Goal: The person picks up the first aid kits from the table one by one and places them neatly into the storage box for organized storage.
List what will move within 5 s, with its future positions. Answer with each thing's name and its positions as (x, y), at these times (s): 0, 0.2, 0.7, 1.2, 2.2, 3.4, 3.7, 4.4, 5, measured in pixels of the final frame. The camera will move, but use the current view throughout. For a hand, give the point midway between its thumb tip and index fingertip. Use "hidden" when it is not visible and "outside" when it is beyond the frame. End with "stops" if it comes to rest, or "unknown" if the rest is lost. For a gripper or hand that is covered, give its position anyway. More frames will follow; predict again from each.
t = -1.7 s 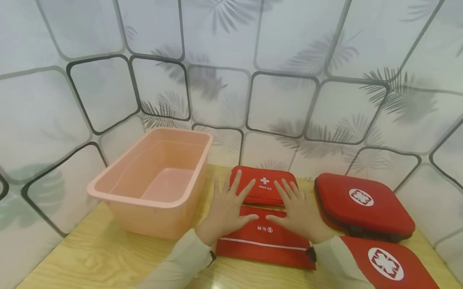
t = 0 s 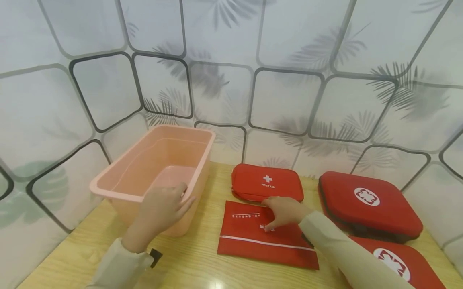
pink plastic storage tub: (158, 176) (161, 176) (172, 176) stops
flat red pouch with white stripe: (267, 234) (267, 235) (267, 236) (268, 238) (268, 233) (268, 220) (268, 222) (271, 209) (276, 175)
left hand: (188, 198) (190, 199) (202, 198) (205, 198) (205, 196) (201, 203) stops
right hand: (263, 217) (262, 218) (265, 220) (266, 218) (268, 209) (269, 199) (270, 201) (270, 189) (278, 157)

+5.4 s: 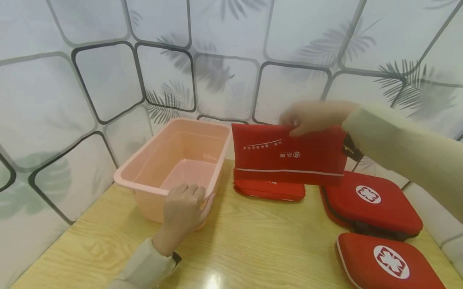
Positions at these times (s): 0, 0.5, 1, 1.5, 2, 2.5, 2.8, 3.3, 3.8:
flat red pouch with white stripe: (288, 153) (283, 134) (282, 137) (279, 149) (267, 137) (252, 124) (226, 121) (190, 129) (182, 140)
right hand: (286, 134) (283, 114) (283, 120) (284, 130) unknown

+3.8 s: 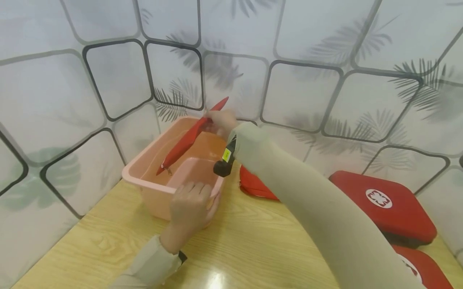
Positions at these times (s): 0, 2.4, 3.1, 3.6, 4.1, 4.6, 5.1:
flat red pouch with white stripe: (190, 138) (199, 172) stops

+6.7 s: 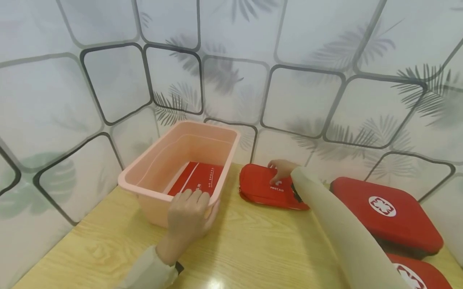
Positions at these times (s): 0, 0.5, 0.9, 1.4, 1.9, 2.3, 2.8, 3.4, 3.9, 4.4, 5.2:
red soft first aid bag with white cross: (275, 187) (276, 193) (276, 198) (276, 199) (276, 199) (277, 199) (280, 198) (280, 196) (281, 199) (281, 201) (282, 187)
right hand: (268, 175) (269, 181) (270, 186) (271, 186) (272, 186) (272, 184) (278, 178) (279, 178) (278, 184) (280, 186) (288, 172)

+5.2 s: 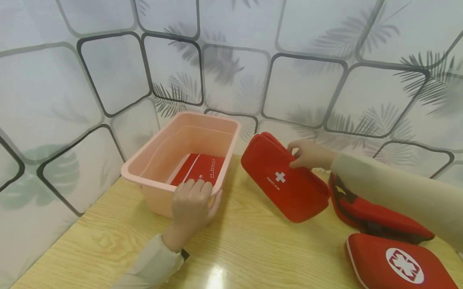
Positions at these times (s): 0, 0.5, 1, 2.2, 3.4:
red soft first aid bag with white cross: (283, 177) (283, 158) (280, 137) (217, 108) (183, 139)
right hand: (289, 163) (292, 144) (293, 118) (240, 89) (199, 120)

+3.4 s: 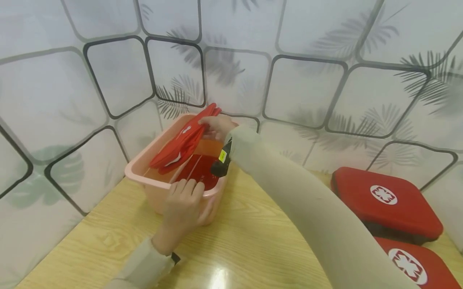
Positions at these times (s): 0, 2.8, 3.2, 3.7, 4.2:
red soft first aid bag with white cross: (185, 140) (198, 167) stops
right hand: (201, 122) (211, 137) (253, 154) (322, 208) (370, 241)

